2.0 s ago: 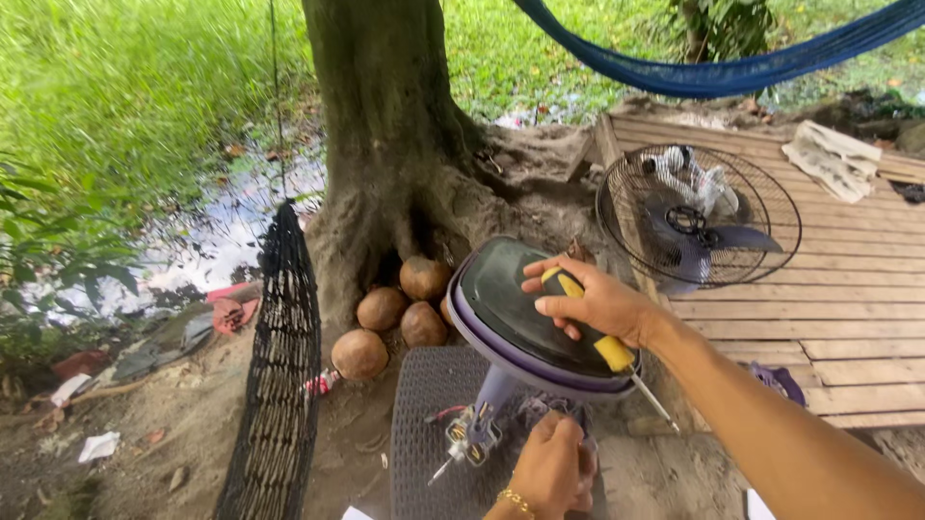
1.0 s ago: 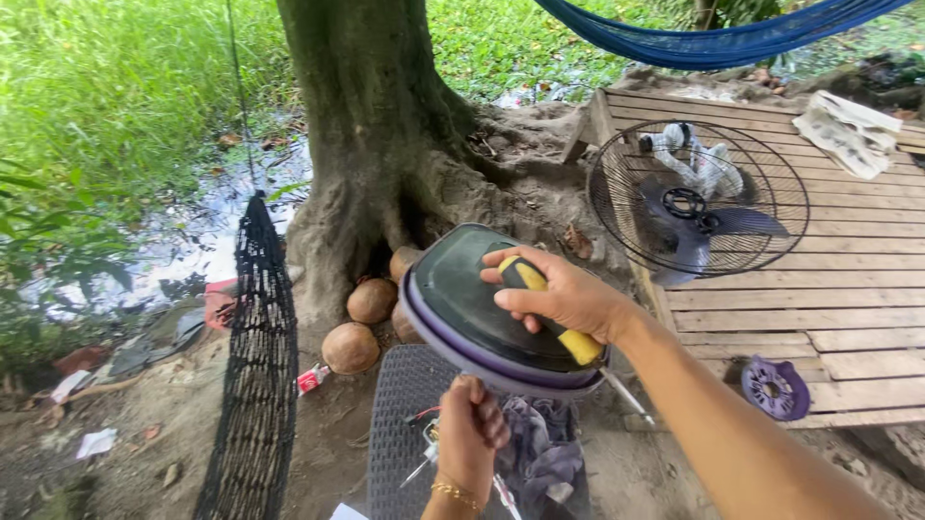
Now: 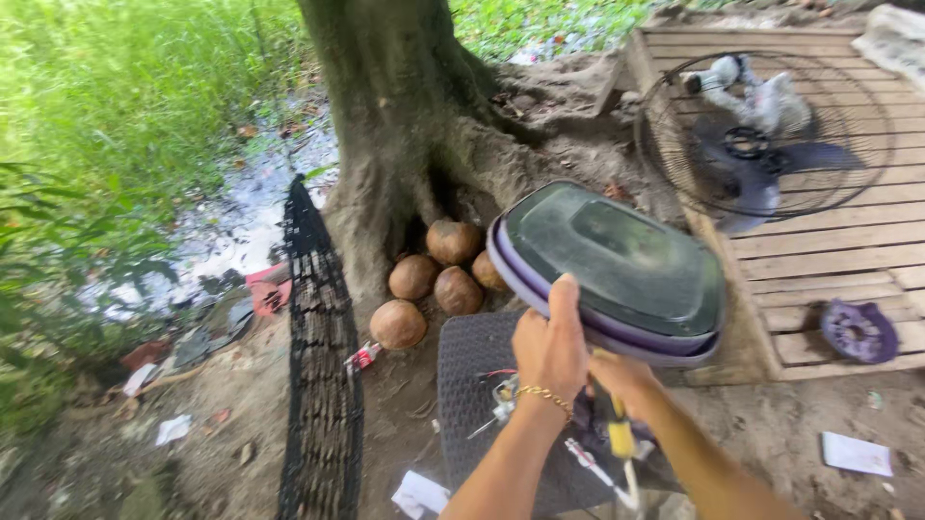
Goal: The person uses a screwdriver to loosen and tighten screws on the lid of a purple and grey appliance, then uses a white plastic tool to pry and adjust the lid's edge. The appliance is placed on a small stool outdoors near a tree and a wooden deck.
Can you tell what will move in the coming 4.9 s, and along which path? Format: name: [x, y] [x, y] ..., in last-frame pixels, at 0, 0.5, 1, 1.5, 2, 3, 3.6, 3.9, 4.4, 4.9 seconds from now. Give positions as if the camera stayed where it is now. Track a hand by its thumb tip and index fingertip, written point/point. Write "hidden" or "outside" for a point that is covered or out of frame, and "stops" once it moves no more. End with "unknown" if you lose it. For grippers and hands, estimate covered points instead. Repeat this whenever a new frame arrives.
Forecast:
purple and grey fan stand with motor: [596, 329] [605, 308] [613, 289] [631, 231] [635, 229] [629, 279] [611, 257] [600, 252] [598, 258] [597, 267]
dark grey-green base lid: [613, 263] [622, 240] [638, 209] [746, 172] [716, 163] [637, 203] [614, 186] [602, 184] [595, 193] [591, 197]
yellow and black screwdriver: [620, 430] [593, 397] [615, 374] [625, 356] [624, 338] [617, 340] [575, 400] [569, 426] [583, 409] [591, 408]
left hand: [564, 276]/[576, 299] [531, 321]/[558, 362] [598, 394]/[608, 395] [594, 375]/[599, 365] [585, 379]/[598, 378] [579, 266]/[563, 202] [640, 228]/[616, 208] [632, 219]/[606, 207] [630, 238]/[615, 220] [644, 245]/[624, 224]
right hand: [569, 354]/[572, 364] [550, 325]/[554, 346] [556, 326]/[569, 334] [573, 305]/[579, 291] [574, 295]/[582, 284] [573, 277]/[567, 275] [619, 352]/[614, 362] [608, 388]/[606, 408] [602, 391]/[599, 400] [572, 426]/[613, 392]

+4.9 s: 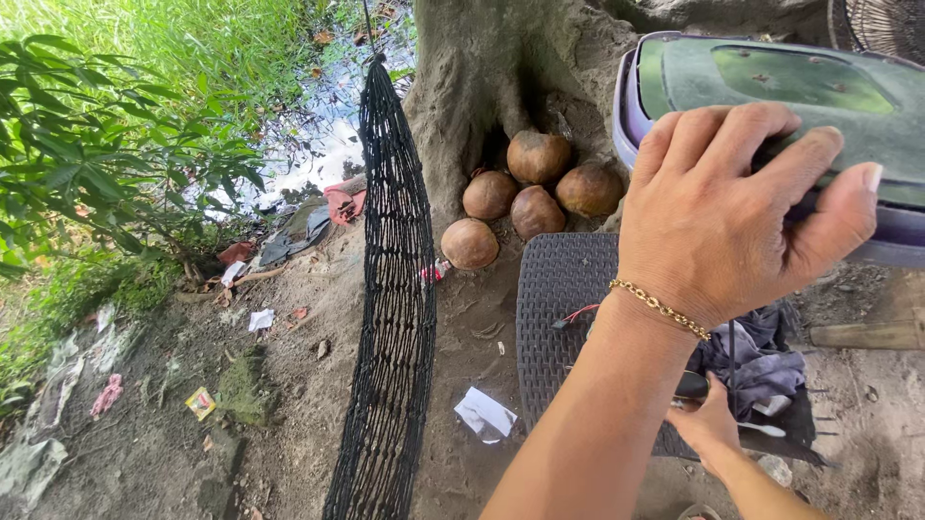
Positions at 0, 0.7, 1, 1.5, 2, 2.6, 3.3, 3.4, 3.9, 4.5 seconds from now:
purple and grey fan stand with motor: [773, 224] [791, 229] [801, 265] [747, 269] [750, 248] [744, 216] [751, 235] [745, 229] [725, 218] [717, 241]
dark grey-green base lid: [788, 108] [838, 116] [840, 161] [791, 178] [789, 144] [801, 121] [813, 134] [798, 133] [775, 123] [758, 132]
yellow and black screwdriver: [689, 386] [692, 416] [695, 438] hidden hidden hidden hidden hidden hidden hidden
white plastic toothbrush: [759, 428] [739, 386] [865, 372] outside outside outside outside outside hidden outside
left hand: [884, 194]/[844, 156] [851, 195]/[812, 152] [858, 252]/[827, 192] [817, 279]/[788, 214] [816, 246]/[753, 197] [796, 226]/[740, 168] [861, 235]/[778, 191] [871, 228]/[818, 191] [795, 195]/[778, 206] [828, 234]/[787, 143]
right hand: [653, 391]/[709, 360] [705, 374]/[707, 356] [865, 350]/[859, 351] outside [878, 245]/[849, 169] [851, 217]/[852, 191] outside outside outside [872, 241]/[864, 237]

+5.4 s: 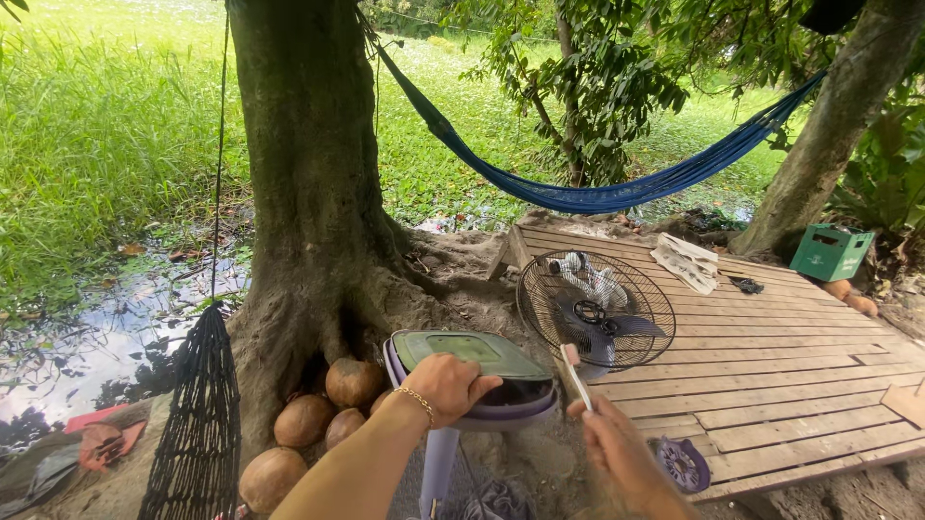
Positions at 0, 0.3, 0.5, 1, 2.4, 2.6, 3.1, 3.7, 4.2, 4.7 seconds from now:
purple and grey fan stand with motor: [462, 419] [460, 419] [459, 419] [451, 420] [462, 432] [463, 431] [475, 444] stops
dark grey-green base lid: [471, 357] [467, 356] [467, 355] [455, 353] [475, 363] [475, 364] [488, 374] stops
white plastic toothbrush: [578, 380] [583, 413] [550, 409] [539, 405] [528, 409] [519, 406] [536, 432] [544, 440] [530, 438] [529, 435]
left hand: [499, 378]/[463, 392] [494, 376]/[460, 388] [493, 375]/[461, 388] [480, 375]/[453, 384] [503, 390]/[474, 391] [501, 389]/[472, 391] [512, 412]/[485, 401] [517, 416]/[487, 412] [518, 413]/[486, 408] [524, 413]/[495, 405]
right hand: [585, 421]/[569, 415] [606, 432]/[591, 408] [581, 417]/[575, 416] [544, 420]/[544, 402] [547, 420]/[539, 401] [534, 419]/[529, 402] [559, 433]/[552, 422] [556, 445]/[553, 427] [547, 450]/[543, 424] [531, 445]/[530, 428]

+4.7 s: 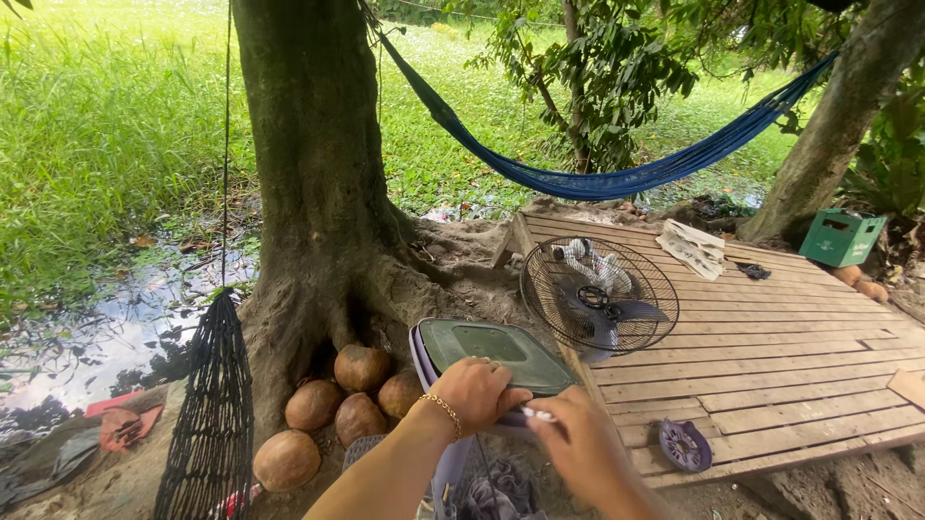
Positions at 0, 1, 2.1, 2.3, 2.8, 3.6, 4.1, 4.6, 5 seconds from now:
purple and grey fan stand with motor: [480, 422] [460, 411] [462, 409] [466, 409] [474, 408] [493, 434] [507, 446] [496, 435] [481, 426]
dark grey-green base lid: [494, 357] [473, 344] [471, 349] [476, 351] [482, 353] [512, 380] [532, 394] [510, 378] [496, 364]
white plastic toothbrush: [533, 413] [525, 381] [538, 387] [608, 375] [554, 375] [573, 395] [598, 393] stops
left hand: [529, 392]/[501, 385] [502, 370]/[471, 375] [508, 380]/[477, 381] [525, 386]/[491, 385] [522, 399]/[501, 376] [491, 388]/[486, 379] [515, 454]/[510, 389] [508, 440]/[490, 384] [508, 421]/[483, 372]
right hand: [535, 422]/[534, 407] [541, 376]/[536, 390] [564, 380]/[562, 390] [637, 364]/[635, 373] [526, 405]/[519, 358] [560, 440]/[540, 390] [573, 471]/[537, 395] [563, 443]/[542, 401] [553, 416]/[543, 391]

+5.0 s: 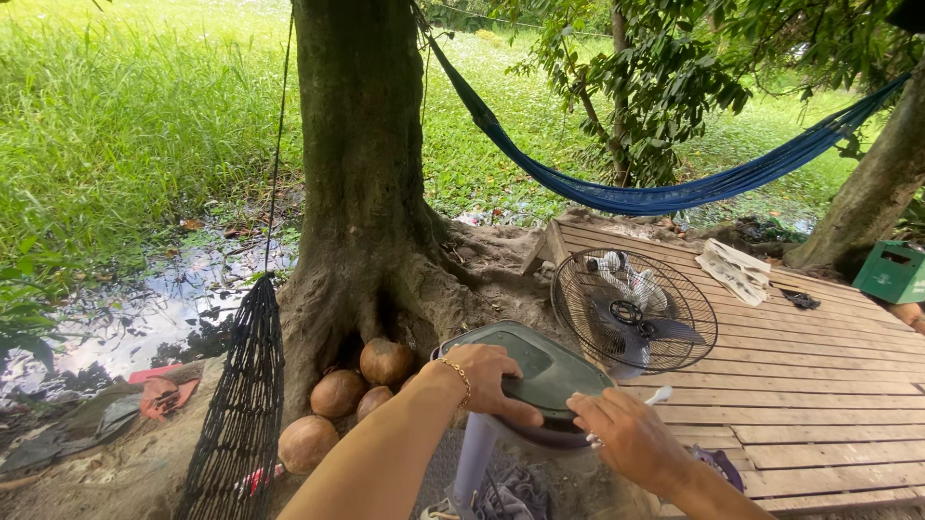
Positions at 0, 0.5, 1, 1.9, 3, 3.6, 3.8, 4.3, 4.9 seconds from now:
white plastic toothbrush: [629, 416] [664, 416] [619, 438] [591, 426] [583, 416] [619, 417] [610, 416] [598, 409] [592, 415]
left hand: [537, 428]/[513, 377] [560, 410]/[503, 404] [560, 405]/[503, 406] [555, 393]/[500, 398] [559, 399]/[502, 401] [554, 399]/[494, 403] [552, 396]/[496, 401] [556, 398]/[498, 402] [564, 401]/[509, 404]
right hand: [583, 428]/[574, 402] [645, 398]/[643, 386] [634, 449]/[639, 437] [626, 442]/[615, 434] [595, 429]/[594, 417] [641, 429]/[632, 412] [646, 426]/[634, 412] [614, 410]/[605, 402] [598, 415]/[605, 415]

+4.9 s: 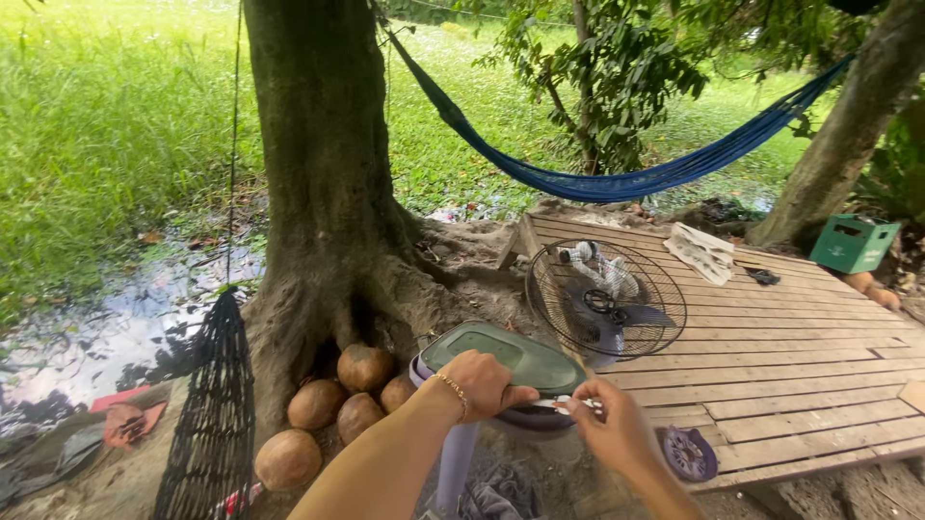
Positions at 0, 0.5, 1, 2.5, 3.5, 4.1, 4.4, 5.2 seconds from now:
purple and grey fan stand with motor: [484, 419] [502, 429] [498, 423] [507, 427] [492, 440] [485, 440] [491, 443] [497, 446]
dark grey-green base lid: [503, 358] [524, 369] [518, 366] [529, 373] [528, 386] [514, 384] [521, 390] [528, 391]
white plastic toothbrush: [567, 404] [589, 421] [607, 413] [601, 418] [610, 440] [595, 443] [588, 444] [585, 455]
left hand: [537, 393]/[483, 400] [557, 404]/[507, 406] [553, 402]/[501, 403] [563, 427]/[528, 385] [554, 449]/[511, 393] [538, 448]/[487, 396] [538, 459]/[502, 399] [562, 451]/[508, 434]
right hand: [572, 404]/[578, 403] [614, 423]/[618, 425] [624, 412]/[628, 412] [600, 419]/[615, 423] [590, 442]/[607, 431] [563, 431]/[563, 413] [562, 450]/[567, 425] [571, 474]/[563, 422]

